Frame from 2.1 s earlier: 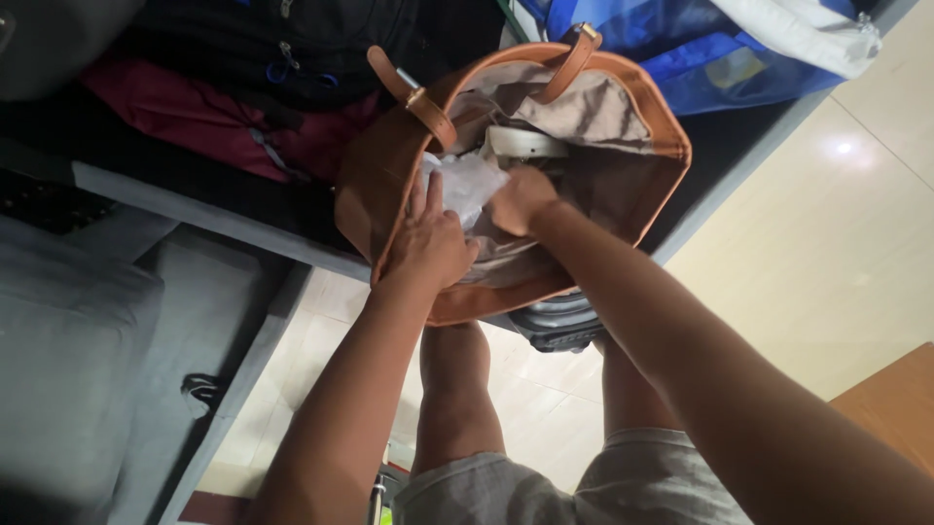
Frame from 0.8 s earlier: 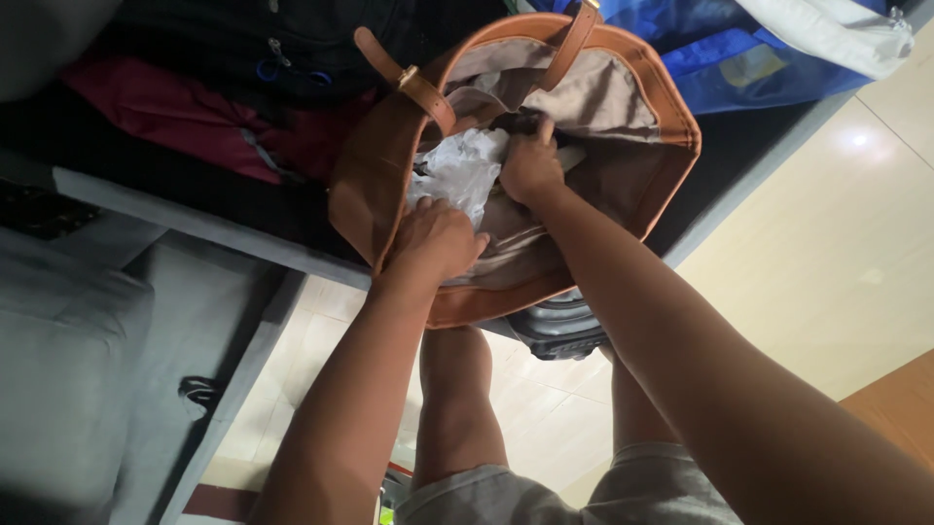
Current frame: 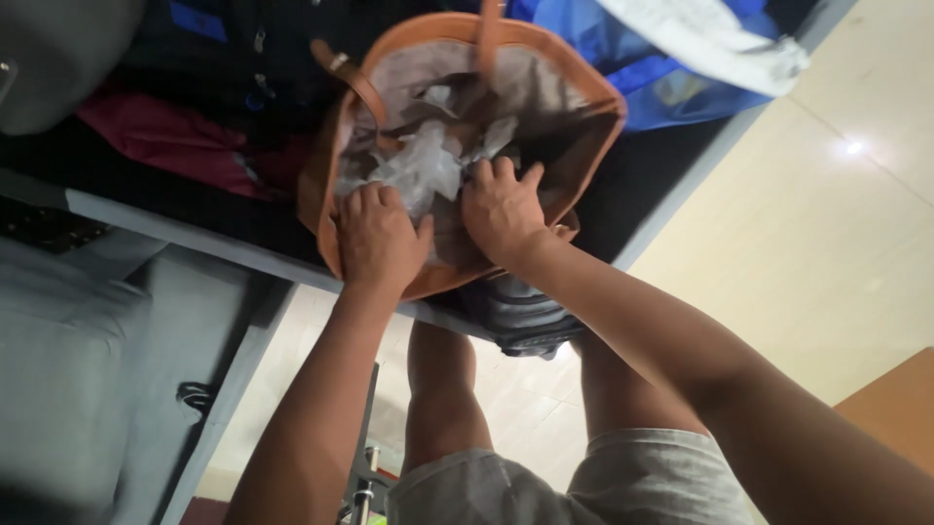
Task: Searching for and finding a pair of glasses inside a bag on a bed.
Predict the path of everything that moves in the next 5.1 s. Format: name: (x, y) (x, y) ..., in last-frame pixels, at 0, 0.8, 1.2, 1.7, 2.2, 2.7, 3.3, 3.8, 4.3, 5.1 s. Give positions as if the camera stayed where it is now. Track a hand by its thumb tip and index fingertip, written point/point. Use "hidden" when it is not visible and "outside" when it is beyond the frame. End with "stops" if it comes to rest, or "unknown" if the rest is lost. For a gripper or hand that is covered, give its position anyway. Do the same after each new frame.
brown leather tote bag: (460, 153) (427, 112) (421, 104) stops
metal-framed glasses: hidden (525, 147) (559, 199) (552, 175) (574, 208) (548, 237) (549, 246) (547, 240) (542, 234) (557, 240)
dark gray glasses pouch: hidden (435, 95) (458, 90) (435, 88) (450, 81) (441, 93) (492, 107) (503, 122) (506, 130) (502, 136)
left hand: (429, 218)/(392, 195) (471, 114)/(456, 102) (492, 145)/(476, 133) (483, 160)/(465, 189) (520, 193)/(502, 195) (499, 208)/(470, 181) (536, 248)/(551, 222) (502, 225)/(497, 205) (518, 227)/(522, 216) (523, 252)/(531, 235)
right hand: (474, 206)/(480, 194) (547, 186)/(537, 150) (581, 246)/(579, 217) (535, 240)/(570, 215) (596, 240)/(622, 219) (582, 249)/(605, 238) (578, 263)/(574, 241) (585, 248)/(583, 240) (568, 251)/(560, 256) (579, 255)/(574, 250)

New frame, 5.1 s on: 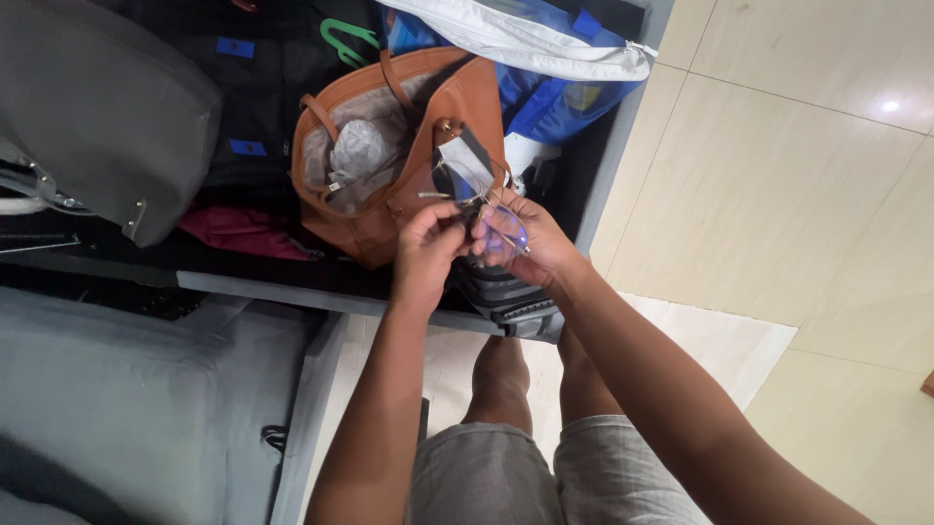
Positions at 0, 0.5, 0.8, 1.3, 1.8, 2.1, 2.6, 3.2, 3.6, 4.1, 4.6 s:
metal-framed glasses: (479, 207) (470, 242) (461, 265) (544, 233) (867, 439) outside outside outside outside outside outside
dark gray glasses pouch: (463, 165) (450, 172) (438, 133) (438, 133) (438, 133) (438, 133) hidden hidden hidden hidden hidden
left hand: (462, 224)/(464, 211) (397, 228)/(412, 174) (360, 184)/(402, 146) (508, 234)/(518, 217) (873, 428)/(836, 436) outside outside outside outside outside outside
right hand: (489, 210)/(489, 209) (478, 236)/(482, 238) (467, 262)/(472, 260) (556, 240)/(550, 229) (895, 468)/(889, 446) outside outside outside outside outside outside

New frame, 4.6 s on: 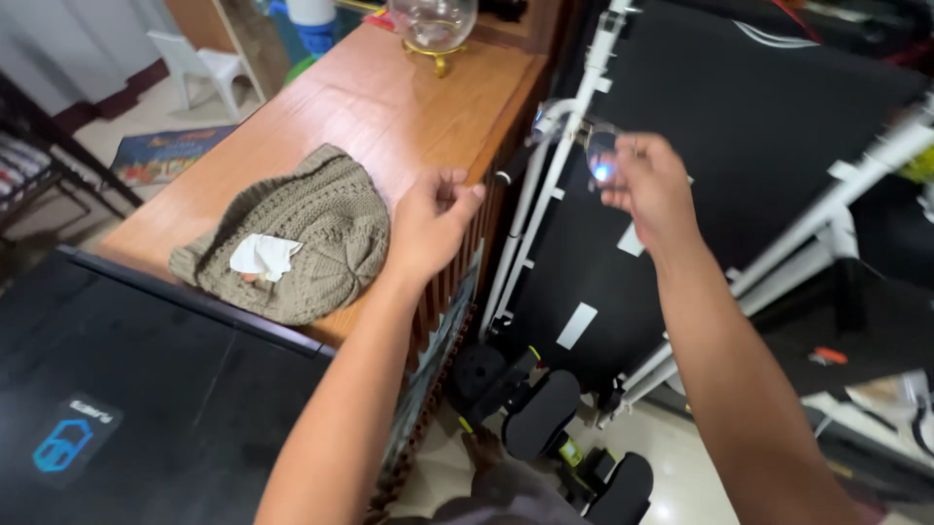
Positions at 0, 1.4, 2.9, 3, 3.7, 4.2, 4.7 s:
metal-framed glasses: (575, 139) outside hidden hidden hidden outside outside
left hand: (478, 188)/(462, 178) (450, 117)/(441, 115) (449, 117)/(441, 118) (450, 117)/(441, 118) (449, 117)/(440, 119) (443, 124)/(440, 124) (461, 244)/(451, 236)
right hand: (624, 142)/(617, 142) (502, 12)/outside outside outside outside (482, 30)/(484, 19) (457, 226)/(439, 218)

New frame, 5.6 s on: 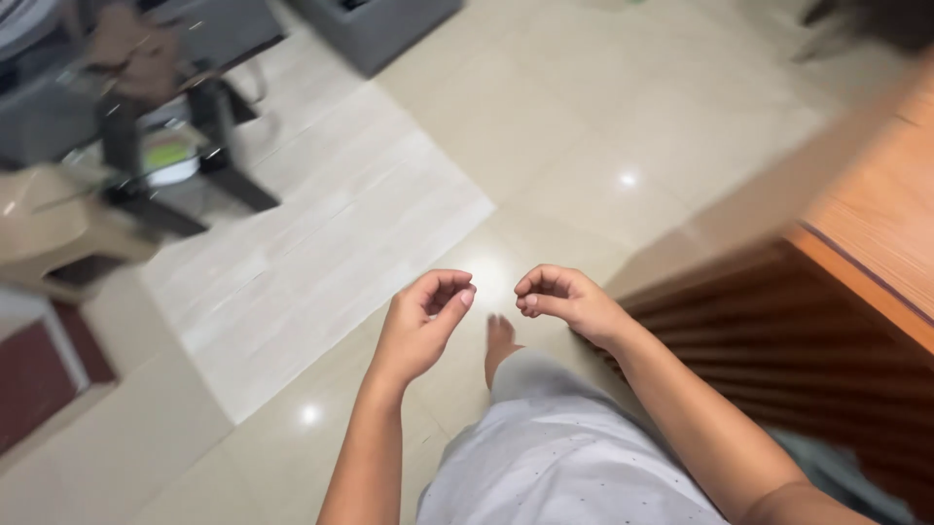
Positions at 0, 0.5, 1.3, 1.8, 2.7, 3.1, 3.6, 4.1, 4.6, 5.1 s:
left hand: (470, 294)/(468, 281) (348, 168)/(349, 169) outside outside outside outside outside outside outside outside
right hand: (527, 302)/(519, 295) (416, 139)/(413, 143) outside outside outside outside outside outside (392, 28)/(405, 27) (398, 26)/(403, 28)

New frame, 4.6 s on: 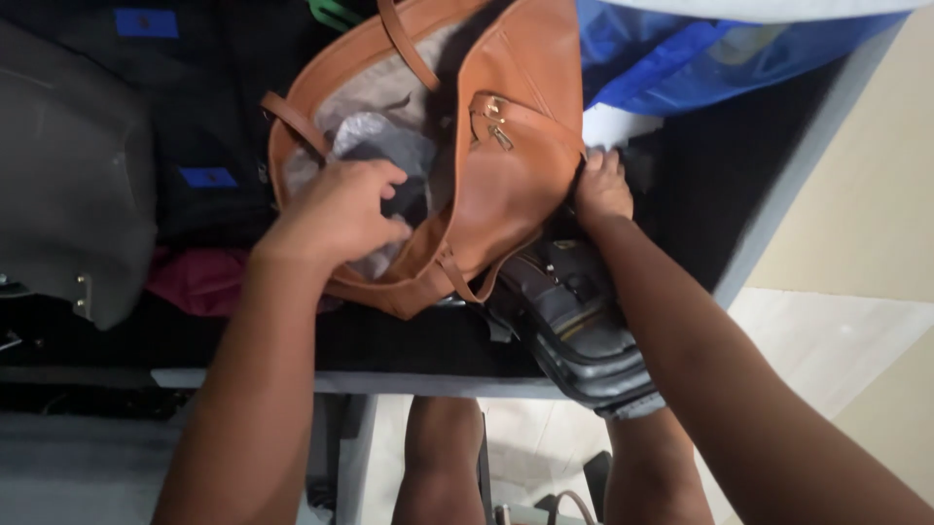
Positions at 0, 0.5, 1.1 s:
brown leather tote bag: (430, 153) (459, 159) (527, 283)
left hand: (401, 227)/(399, 177) (380, 103)/(315, 43) (533, 374)/(533, 361)
right hand: (579, 187)/(597, 151) (606, 187)/(608, 169) (835, 245)/(740, 215)

